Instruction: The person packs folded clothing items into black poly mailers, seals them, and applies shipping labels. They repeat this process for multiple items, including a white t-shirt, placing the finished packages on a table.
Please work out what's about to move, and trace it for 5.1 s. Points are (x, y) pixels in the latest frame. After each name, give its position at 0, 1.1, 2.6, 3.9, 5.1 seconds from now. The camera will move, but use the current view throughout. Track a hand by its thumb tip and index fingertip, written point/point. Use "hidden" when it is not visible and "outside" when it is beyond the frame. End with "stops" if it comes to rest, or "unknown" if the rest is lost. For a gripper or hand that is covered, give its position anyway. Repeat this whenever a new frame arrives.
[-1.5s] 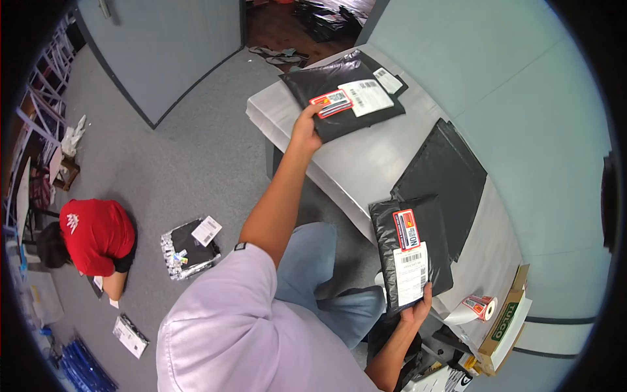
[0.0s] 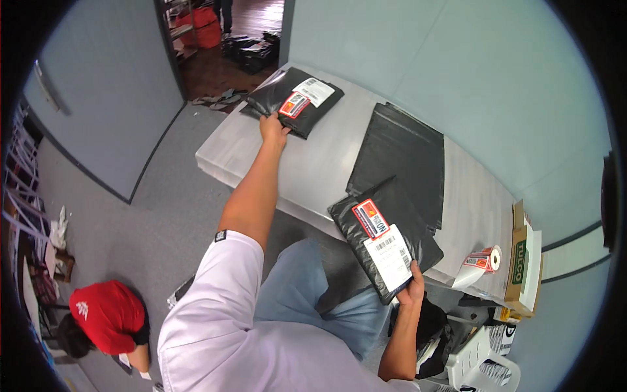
black labeled package: (296, 101) (277, 111) hidden hidden hidden
black labeled package: (385, 238) (302, 92) hidden (299, 92) (299, 92)
black shirt in clear bag: (181, 292) (181, 292) (190, 298) (301, 251) (413, 304)
white shipping label: (199, 278) (199, 278) (209, 282) (245, 225) (343, 172)
black poly mailer: (400, 157) (400, 157) (400, 157) (400, 157) (399, 194)
left hand: (275, 108)/(271, 105) (269, 183)/(261, 171) (209, 286)/(190, 276) (230, 239)/(219, 200) (367, 252)/(372, 237)
right hand: (415, 261)/(401, 253) (301, 107)/(296, 107) (428, 228)/(442, 214) (307, 285)/(323, 238) (418, 333)/(413, 322)

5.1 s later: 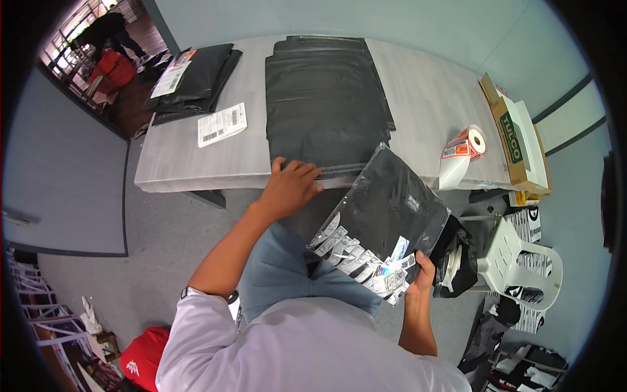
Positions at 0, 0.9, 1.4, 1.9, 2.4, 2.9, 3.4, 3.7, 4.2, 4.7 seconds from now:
black shirt in clear bag: (380, 225) (323, 212) (331, 201) (332, 192) (307, 197) (289, 146) hidden hidden hidden hidden
black poly mailer: (323, 113) (319, 106) (318, 111) (306, 121) (308, 137) (325, 111) (327, 39) (327, 41) (324, 109) (323, 131)
left hand: (318, 187)/(317, 170) (276, 134)/(266, 128) (283, 184)/(278, 174) (284, 195)/(284, 188) (244, 189)/(258, 188) (234, 127)/(243, 126) outside outside (238, 151)/(246, 154) (267, 182)/(269, 186)
right hand: (419, 252)/(408, 241) (385, 217)/(370, 214) (383, 203)/(373, 198) (357, 198)/(345, 189) (375, 186)/(370, 187) (417, 142)/(410, 138) outside outside (417, 159)/(414, 157) (390, 189)/(386, 193)

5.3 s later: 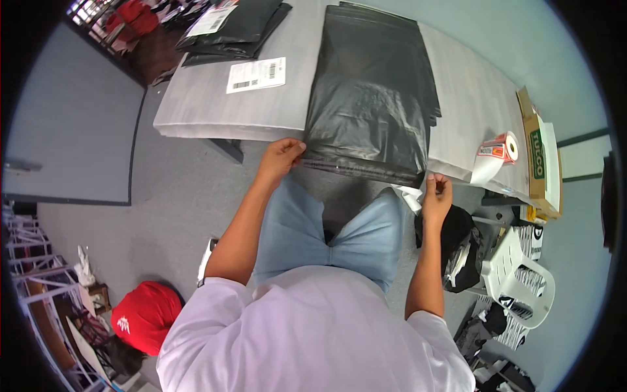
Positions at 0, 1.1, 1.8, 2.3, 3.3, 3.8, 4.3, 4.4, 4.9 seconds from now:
black poly mailer: (370, 106) (359, 102) (364, 104) (368, 97) (368, 90) (372, 90) (373, 76) (373, 75) (364, 76)
left hand: (304, 143)/(305, 147) (277, 141)/(279, 143) (282, 138)/(285, 128) (289, 147)/(301, 140) (299, 127)/(296, 130) (308, 118)/(292, 119) (360, 132)/(349, 93) (353, 131)/(339, 93) (264, 115)/(251, 84)
right hand: (431, 175)/(433, 177) (446, 283)/(449, 281) (430, 235)/(440, 230) (418, 167)/(417, 157) (421, 153)/(422, 151) (424, 146)/(432, 147) (375, 131)/(398, 105) unknown

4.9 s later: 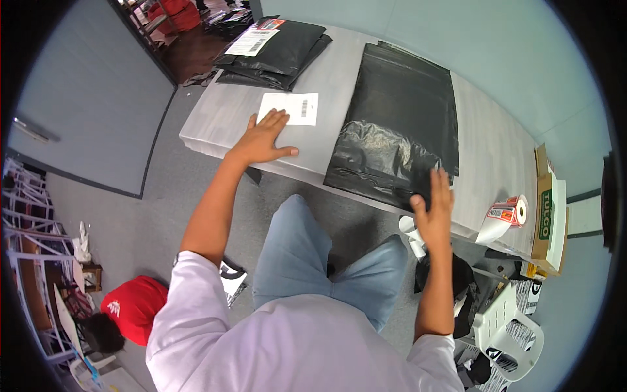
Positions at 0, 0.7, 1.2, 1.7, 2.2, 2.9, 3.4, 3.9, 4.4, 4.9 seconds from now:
white shipping label: (289, 109) (337, 187) (417, 207) (432, 217) (423, 214) (407, 212) (470, 170) (479, 174) stops
black poly mailer: (397, 132) (408, 140) stops
white paper slip: hidden (301, 242) (375, 256) (393, 262) (393, 253) (383, 253) (436, 311) (431, 170) (400, 172) (392, 179)
left hand: (294, 150)/(287, 116) (305, 182)/(308, 152) (365, 240)/(376, 231) (385, 245)/(392, 239) (384, 242)/(393, 234) (372, 250)/(390, 249) (392, 343)/(392, 348) (403, 151)/(394, 129) (370, 166)/(361, 169) (388, 181)/(393, 159)
right hand: (412, 197)/(434, 171) (341, 221)/(339, 198) (407, 234)/(408, 215) (432, 239)/(427, 224) (425, 234)/(419, 221) (420, 224)/(414, 216) (484, 165)/(475, 164) (459, 241)/(445, 176) (423, 179)/(440, 161) (400, 186)/(415, 162)

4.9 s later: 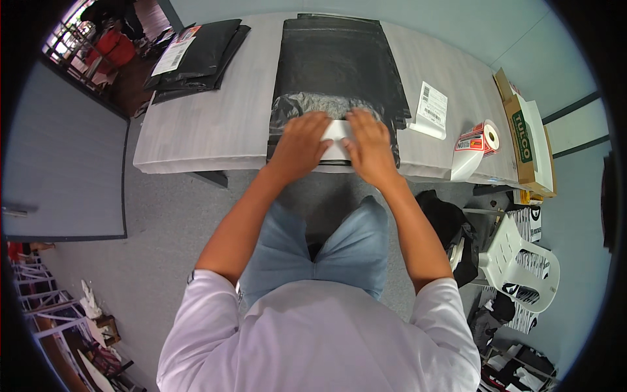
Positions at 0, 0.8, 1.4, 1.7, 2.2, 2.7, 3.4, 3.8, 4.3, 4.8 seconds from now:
black poly mailer: (333, 95) (334, 92) (335, 89) (333, 89) (332, 89) (338, 82) (331, 112) stops
left hand: (332, 143)/(329, 119) (280, 147)/(284, 139) (276, 124)/(265, 123) (334, 146)/(334, 120) (320, 152)/(317, 123) (285, 126)/(286, 119) (264, 135)/(263, 147) (265, 117)/(269, 127) (322, 139)/(315, 110) (317, 143)/(307, 110)
right hand: (346, 143)/(355, 115) (392, 157)/(382, 144) (386, 131)/(393, 139) (386, 133)/(395, 126) (341, 159)/(356, 122) (368, 148)/(375, 123) (398, 142)/(395, 148) (388, 115)/(392, 130) (390, 114)/(396, 132) (339, 132)/(351, 104)

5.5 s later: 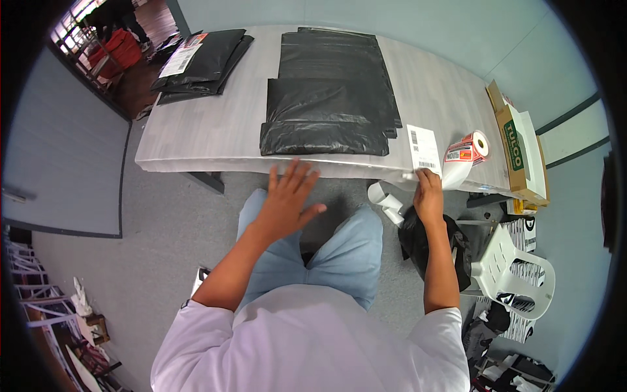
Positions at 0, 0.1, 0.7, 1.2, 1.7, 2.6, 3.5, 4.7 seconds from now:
white shipping label: (424, 151) (422, 160) (356, 232) (352, 245) (374, 246) (400, 185) (352, 122) (338, 125)
left hand: (322, 206)/(317, 171) (332, 217)/(332, 183) (353, 220)/(357, 167) (341, 235)/(350, 220) (352, 233)/(358, 230) (353, 189)/(344, 179) (265, 124)/(252, 107) (308, 132)/(301, 103)
right hand: (420, 187)/(418, 171) (431, 196)/(428, 184) (383, 227)/(397, 199) (363, 236)/(376, 220) (376, 236)/(389, 223) (399, 238)/(409, 193) (369, 120)/(367, 117) (440, 160)/(456, 153)

